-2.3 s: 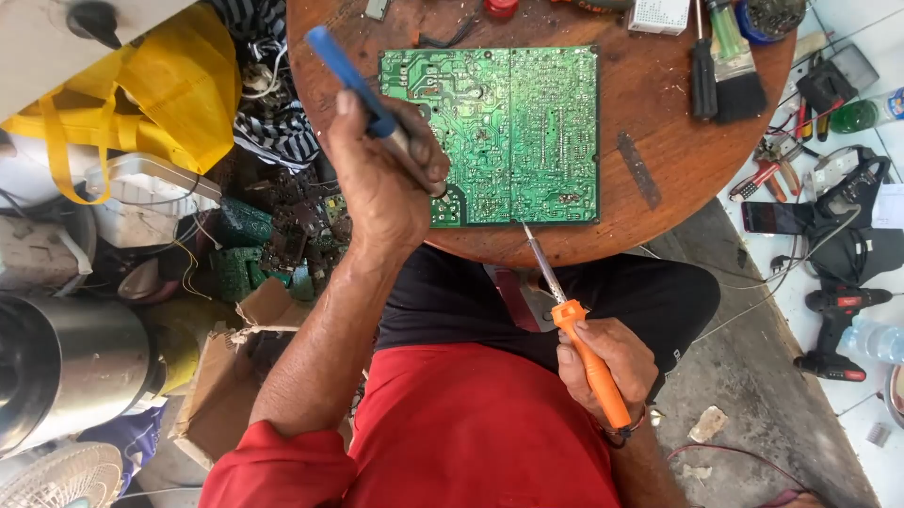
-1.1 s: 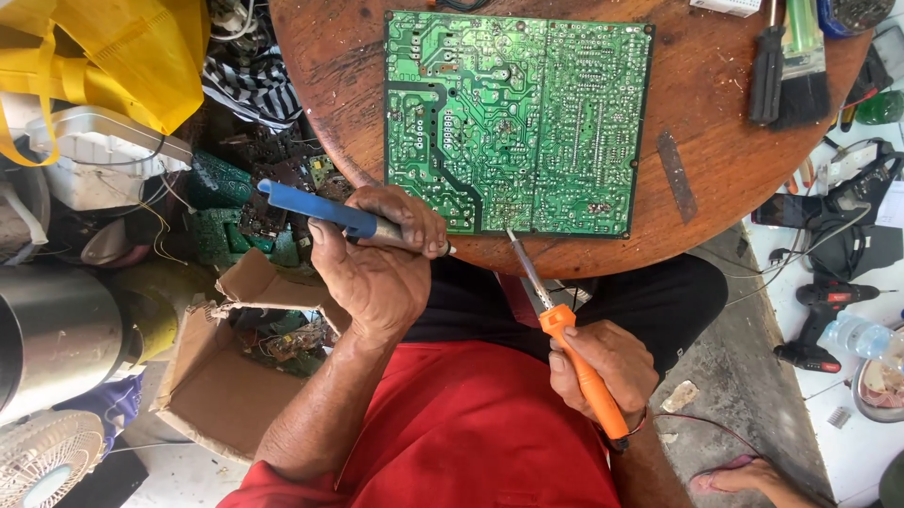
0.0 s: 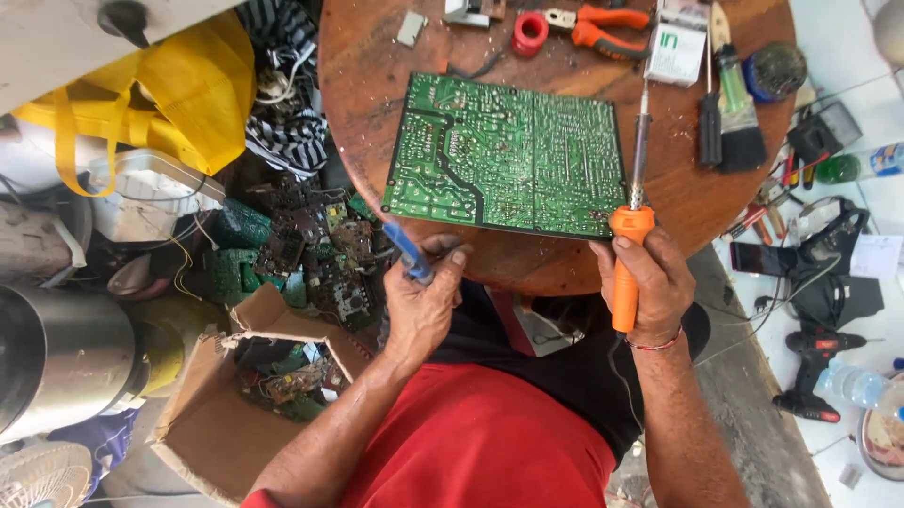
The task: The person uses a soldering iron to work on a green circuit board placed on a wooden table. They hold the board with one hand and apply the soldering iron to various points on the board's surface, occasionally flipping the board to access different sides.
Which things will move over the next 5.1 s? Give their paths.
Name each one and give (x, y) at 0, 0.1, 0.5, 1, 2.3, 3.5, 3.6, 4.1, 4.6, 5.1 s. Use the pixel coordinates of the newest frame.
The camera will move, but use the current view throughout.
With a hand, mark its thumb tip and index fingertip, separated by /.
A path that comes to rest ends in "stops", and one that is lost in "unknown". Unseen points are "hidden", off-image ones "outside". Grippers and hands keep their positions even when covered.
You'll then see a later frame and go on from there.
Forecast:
green circuit board: (508, 157) (510, 154) (531, 139) (537, 119) (544, 95) (531, 146) (529, 148) (521, 177) (513, 176) (514, 176)
orange-handled soldering iron: (633, 223) (644, 215) (692, 166) (716, 116) (742, 67) (677, 203) (674, 213) (667, 241) (657, 308) (608, 342)
blue and silver desoldering pump: (417, 262) (426, 243) (458, 195) (467, 167) (483, 127) (466, 211) (467, 220) (434, 271) (429, 280) (436, 303)
left hand: (461, 252)/(455, 240) (474, 232)/(473, 231) (515, 178)/(508, 191) (521, 147)/(521, 142) (528, 105)/(534, 105) (521, 194)/(513, 180) (521, 194)/(512, 179) (516, 228)/(502, 208) (457, 249)/(448, 233) (456, 253)/(448, 238)
right hand: (602, 246)/(620, 238) (607, 239)/(628, 228) (640, 204)/(682, 184) (654, 164)/(708, 136) (675, 122)/(736, 88) (623, 236)/(671, 216) (624, 243)/(665, 229) (622, 265)/(659, 253) (639, 350)/(656, 330) (618, 381)/(626, 358)

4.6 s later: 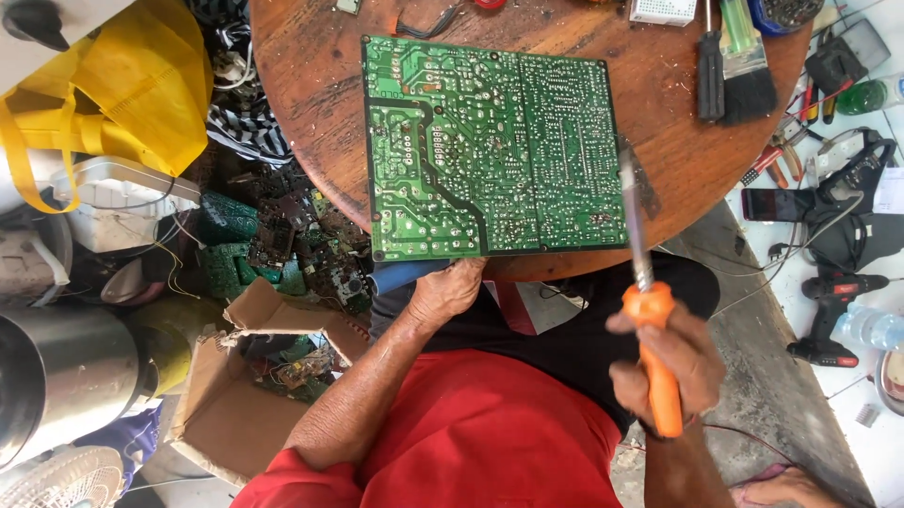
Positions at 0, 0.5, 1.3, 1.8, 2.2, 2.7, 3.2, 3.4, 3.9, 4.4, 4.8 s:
orange-handled soldering iron: (648, 302) (593, 345) (588, 348) (582, 351) (584, 351) (581, 348) (595, 334) (601, 332) (610, 313) (586, 334) (591, 336)
blue and silver desoldering pump: (412, 272) (422, 295) (422, 298) (423, 299) (425, 299) (427, 299) (423, 296) (424, 297) (421, 294) (422, 291) (431, 293)
right hand: (630, 348)/(647, 329) (605, 389)/(614, 362) (598, 390)/(608, 367) (594, 391)/(599, 370) (596, 391)/(601, 370) (591, 389)/(599, 369) (617, 374)/(620, 346) (625, 371)/(625, 344) (639, 345)/(630, 318) (599, 369)/(602, 350) (605, 373)/(607, 355)

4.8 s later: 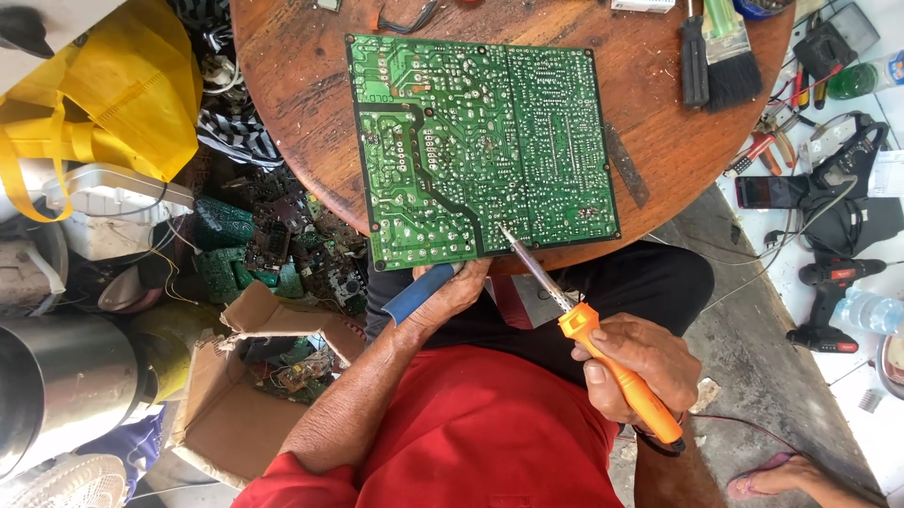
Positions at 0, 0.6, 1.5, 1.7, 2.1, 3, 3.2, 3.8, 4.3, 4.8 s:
green circuit board: (483, 150) (485, 150) (482, 149) (483, 149) (481, 135) (484, 136) (479, 140) (483, 130) (481, 119) (488, 118)
orange-handled soldering iron: (579, 322) (572, 324) (586, 304) (587, 302) (595, 298) (587, 298) (577, 302) (600, 287) (585, 162) (586, 162)
blue and silver desoldering pump: (424, 288) (425, 288) (420, 287) (422, 286) (425, 278) (422, 279) (417, 277) (419, 243) (421, 218) (424, 207)
left hand: (415, 226)/(430, 214) (415, 226)/(433, 213) (418, 224)/(441, 213) (415, 224)/(440, 213) (416, 224)/(444, 212) (434, 220)/(473, 204) (435, 222)/(476, 206) (448, 227)/(452, 200) (494, 203)/(486, 221) (480, 186)/(486, 210)
right hand: (594, 359)/(596, 340) (587, 358)/(589, 340) (614, 337)/(611, 313) (613, 337)/(606, 310) (625, 330)/(617, 301) (616, 332)/(609, 302) (600, 336)/(600, 312) (569, 328)/(582, 316) (561, 193)/(561, 188) (576, 185)/(566, 185)

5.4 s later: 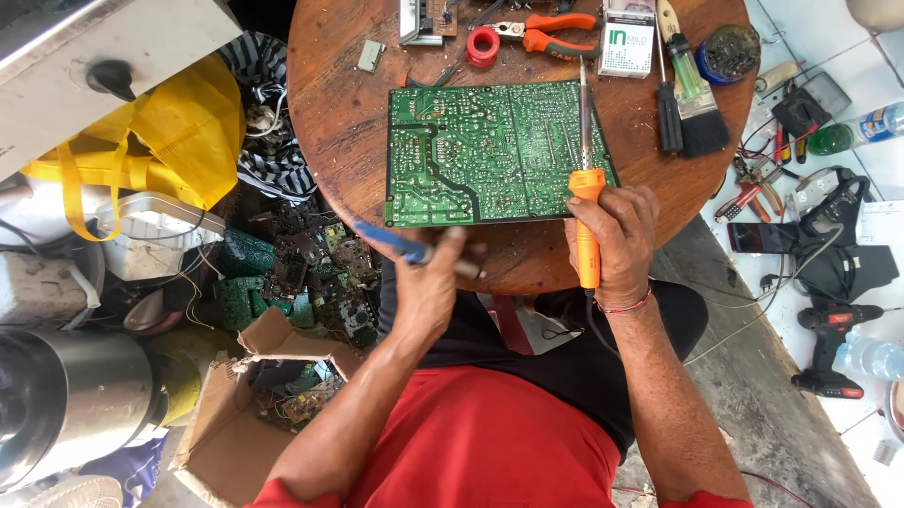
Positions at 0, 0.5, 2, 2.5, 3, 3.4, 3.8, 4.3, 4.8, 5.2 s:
green circuit board: (499, 154) (500, 165) (499, 172) (484, 171) stops
orange-handled soldering iron: (586, 183) (582, 208) (591, 234) (572, 326) (553, 328) (549, 322) (561, 315) (570, 301) (568, 308) (565, 312)
blue and silver desoldering pump: (420, 253) (522, 54) (533, 68) stops
left hand: (460, 231)/(462, 225) (491, 74)/(514, 48) (459, 264)/(484, 255) (445, 261)/(468, 253) stops
right hand: (573, 209)/(569, 200) (559, 232)/(569, 226) (560, 260)/(577, 251) (568, 370)/(579, 344) (558, 360)/(571, 341) (556, 354)/(569, 335) (581, 340)/(582, 321) (599, 316)/(591, 300) (587, 330)/(586, 311) (586, 334)/(587, 318)

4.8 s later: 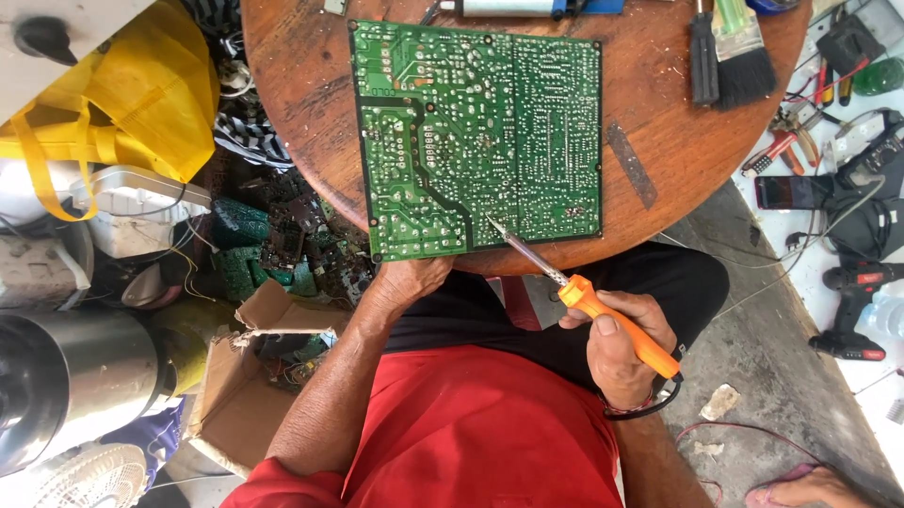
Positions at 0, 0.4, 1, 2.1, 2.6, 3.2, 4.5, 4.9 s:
orange-handled soldering iron: (576, 292) (573, 296) (566, 304) (562, 309) (560, 310) stops
left hand: (440, 241)/(460, 231) (439, 240)/(459, 229) (442, 238)/(461, 228) (445, 237)/(462, 226) (450, 231)/(466, 221) (459, 231)/(473, 220) stops
right hand: (597, 317)/(597, 296) (596, 320)/(598, 302) (573, 329)/(582, 308) (570, 339)/(580, 317) (566, 344)/(579, 323) (556, 343)/(569, 324) stops

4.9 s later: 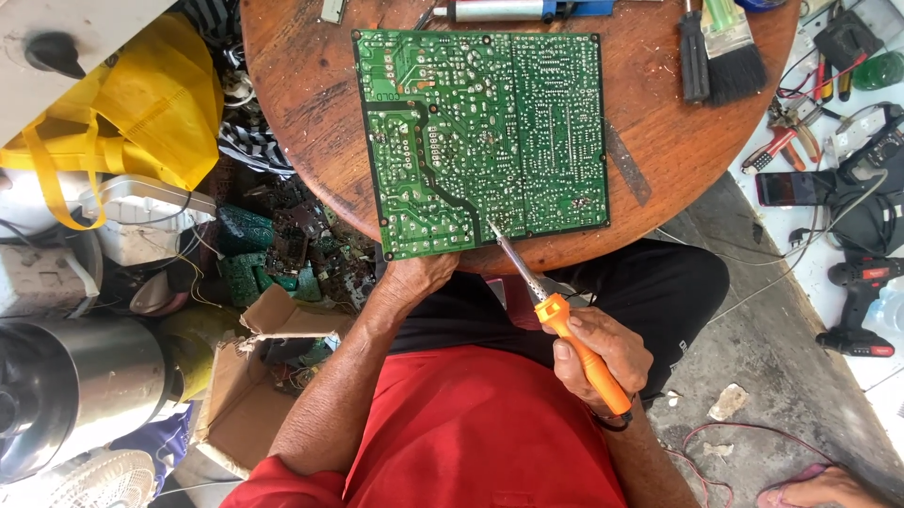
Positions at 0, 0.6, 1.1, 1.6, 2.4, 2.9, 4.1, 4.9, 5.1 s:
orange-handled soldering iron: (552, 312) (557, 313) (568, 305) (562, 309) (564, 308) (587, 311) (556, 317) (563, 312) (569, 310)
right hand: (556, 342)/(566, 325) (563, 342)/(573, 323) (595, 334)/(593, 314) (579, 335)/(589, 320) (581, 334)/(587, 319) (602, 345)/(615, 327) (559, 350)/(570, 333) (573, 345)/(583, 331) (583, 338)/(589, 320)

